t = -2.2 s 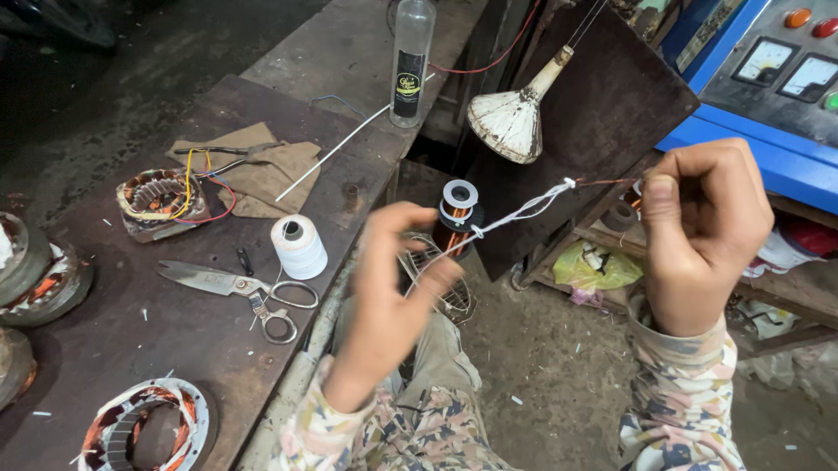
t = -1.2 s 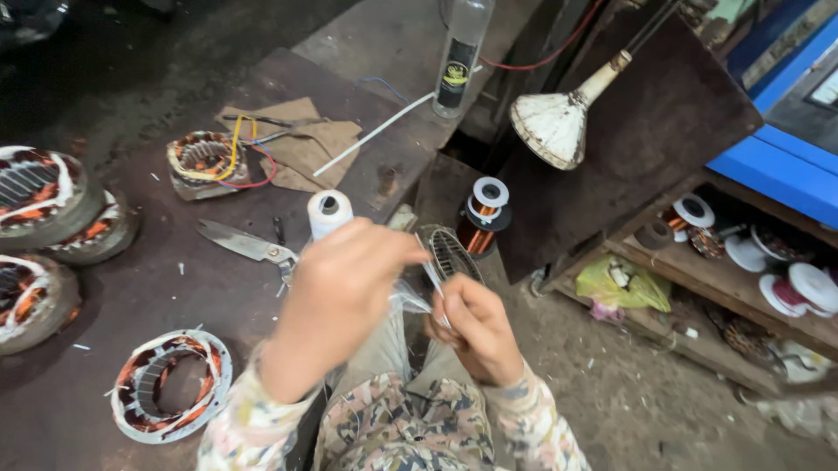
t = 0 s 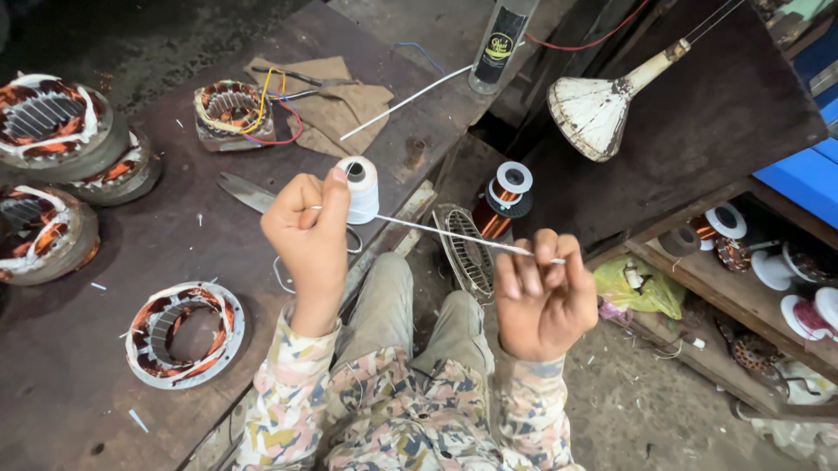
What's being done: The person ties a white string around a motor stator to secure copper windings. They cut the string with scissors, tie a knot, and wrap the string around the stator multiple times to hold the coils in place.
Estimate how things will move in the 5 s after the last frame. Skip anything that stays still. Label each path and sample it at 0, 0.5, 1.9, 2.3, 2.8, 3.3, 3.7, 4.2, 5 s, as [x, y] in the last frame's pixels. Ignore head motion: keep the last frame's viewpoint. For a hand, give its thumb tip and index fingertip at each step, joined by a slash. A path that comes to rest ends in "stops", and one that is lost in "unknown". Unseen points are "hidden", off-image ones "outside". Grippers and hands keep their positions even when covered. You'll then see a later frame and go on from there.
white string: [439, 232] [398, 245] [348, 282] [411, 269] [378, 281] [345, 268] [311, 271] [229, 260] [334, 272]
thin copper wire needle: hidden hidden hidden hidden [436, 259] hidden hidden hidden [367, 254]
left hand: [337, 173]/[311, 224] [303, 199]/[282, 242] [413, 280]/[422, 279] [395, 260]/[399, 253] [397, 284]/[393, 274] [330, 271]/[332, 263] [284, 262]/[294, 250] [302, 265]/[313, 254] [334, 282]/[315, 271]
right hand: [579, 257]/[562, 279] [533, 259]/[530, 282] [464, 288]/[456, 303] [463, 253]/[457, 273] [458, 243]/[453, 261] [387, 249]/[391, 269] [373, 226]/[376, 249] [322, 232]/[330, 206] [393, 222]/[377, 237]

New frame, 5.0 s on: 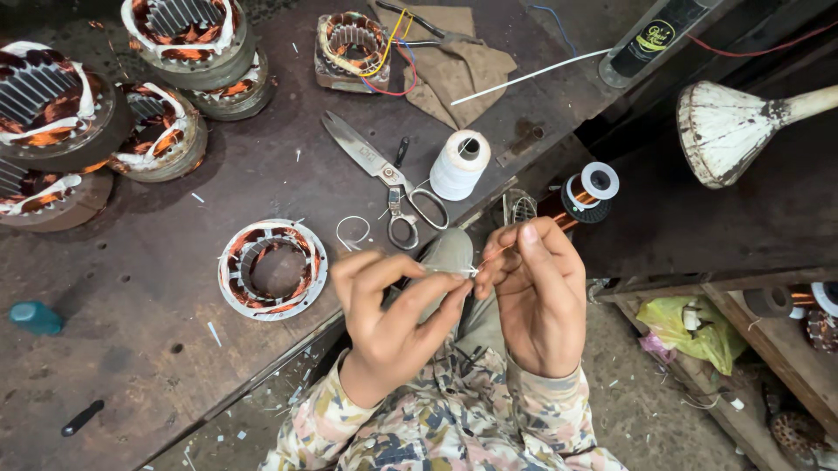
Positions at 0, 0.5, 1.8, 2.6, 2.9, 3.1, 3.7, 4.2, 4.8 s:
white string: [461, 272] [475, 278] [438, 270] [487, 270] [475, 270] [492, 279] [512, 290] [521, 287] [461, 278]
thin copper wire needle: [495, 259] [498, 267] [565, 277] [587, 290] [589, 297] [604, 292] [612, 294] [622, 300] [627, 308]
left hand: [457, 282]/[453, 272] [467, 290]/[468, 275] [529, 295]/[529, 282] [544, 309]/[543, 292] [545, 319]/[542, 306] [540, 325]/[533, 315] [537, 331]/[529, 317] [544, 323]/[541, 314] [570, 320]/[576, 302]
right hand: [535, 234]/[512, 244] [541, 246]/[524, 251] [605, 266]/[594, 272] [636, 266]/[618, 277] [637, 273]/[624, 283] [655, 273]/[639, 282] [662, 272]/[642, 286] [678, 273]/[657, 287] [685, 285]/[657, 297]

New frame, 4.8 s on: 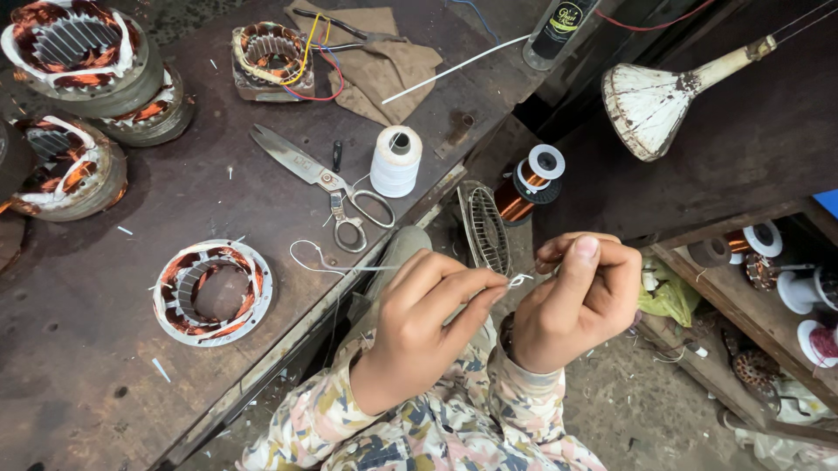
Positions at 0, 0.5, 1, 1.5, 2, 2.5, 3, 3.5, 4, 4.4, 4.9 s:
white string: [386, 268] [457, 278] [516, 298] [513, 291] [495, 291] [498, 298] [506, 305] [481, 264] [487, 279] [561, 309] [565, 303]
thin copper wire needle: [546, 272] [545, 271] [554, 271] [552, 268] [564, 264] [579, 278] hidden hidden hidden hidden [586, 289]
left hand: [494, 292]/[495, 274] [495, 327]/[478, 302] [503, 351]/[506, 336] [509, 352]/[494, 335] [516, 413]/[512, 401] [504, 426]/[512, 427] [472, 299]/[482, 283] [433, 276]/[429, 292] [402, 271]/[401, 264] [527, 324]/[550, 297] [556, 309]/[557, 291]
right hand: [592, 241]/[571, 258] [591, 236]/[576, 249] [591, 239]/[576, 256] [585, 235]/[571, 252] [598, 231]/[584, 245] [620, 232]/[604, 245] [621, 238]/[604, 248] [636, 240]/[618, 253] [659, 241]/[631, 253] [651, 263]/[628, 274] [637, 263]/[621, 266]

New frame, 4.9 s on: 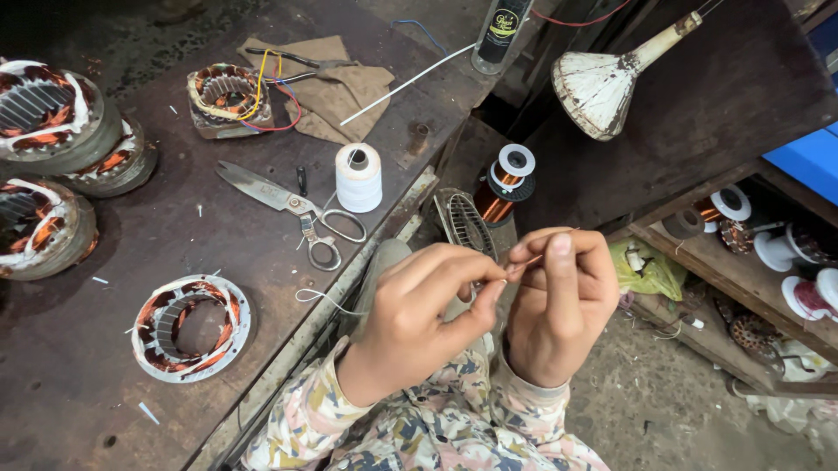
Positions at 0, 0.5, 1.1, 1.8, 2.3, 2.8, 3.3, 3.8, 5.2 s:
white string: [504, 280] [465, 296] [465, 294] [461, 314] [467, 304] [467, 290] [473, 301] [475, 305] [477, 298]
left hand: [497, 286]/[492, 269] [452, 310]/[450, 287] [451, 305]/[444, 286] [453, 327]/[449, 307] [446, 316]/[444, 297] [451, 311]/[446, 293] [454, 317]/[453, 301] [468, 321]/[455, 308] [469, 304]/[461, 291]
right hand: [563, 233]/[551, 238] [468, 304]/[474, 288] [469, 304]/[477, 293] [465, 320]/[476, 304] [474, 316]/[482, 304] [471, 302]/[484, 296] [466, 308]/[475, 306] [468, 315]/[484, 308] [483, 301]/[490, 297]

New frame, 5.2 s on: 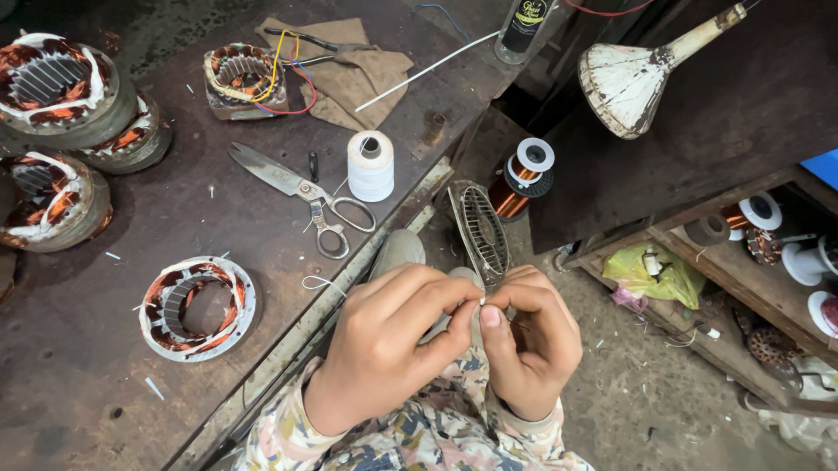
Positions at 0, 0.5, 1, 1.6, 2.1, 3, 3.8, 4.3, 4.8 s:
white string: [482, 301] [479, 304] [453, 313] [470, 287] [451, 330] [398, 375] [391, 321] [377, 301] [379, 293]
left hand: [472, 307]/[465, 294] [481, 317]/[467, 299] [406, 253]/[400, 239] [454, 314]/[453, 290] [436, 347]/[428, 335] [370, 392]/[364, 374] [382, 329]/[373, 310] [354, 313]/[346, 289] [369, 308]/[362, 284]
right hand: [488, 304]/[496, 300] [485, 308]/[493, 301] [510, 325]/[496, 330] [474, 306]/[482, 294] [443, 336]/[449, 342] [426, 370]/[426, 361] [411, 321]/[408, 319] [399, 304]/[399, 302] [390, 297]/[395, 285]

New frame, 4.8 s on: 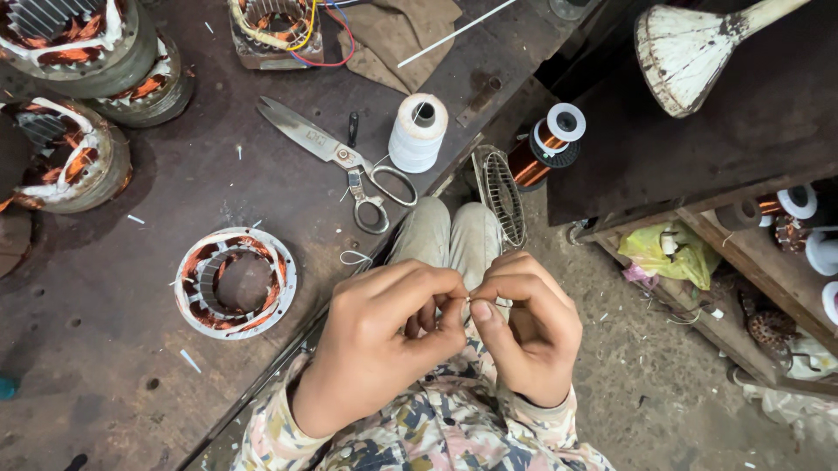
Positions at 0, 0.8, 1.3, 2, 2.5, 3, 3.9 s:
white string: [467, 300] [357, 261] [354, 268] [340, 291] [334, 302] [449, 294] [340, 288]
left hand: [459, 316]/[456, 291] [473, 316]/[461, 297] [476, 315]/[465, 294] [470, 315]/[457, 297] [471, 332]/[458, 315] [445, 317]/[435, 303] [456, 318]/[441, 308]

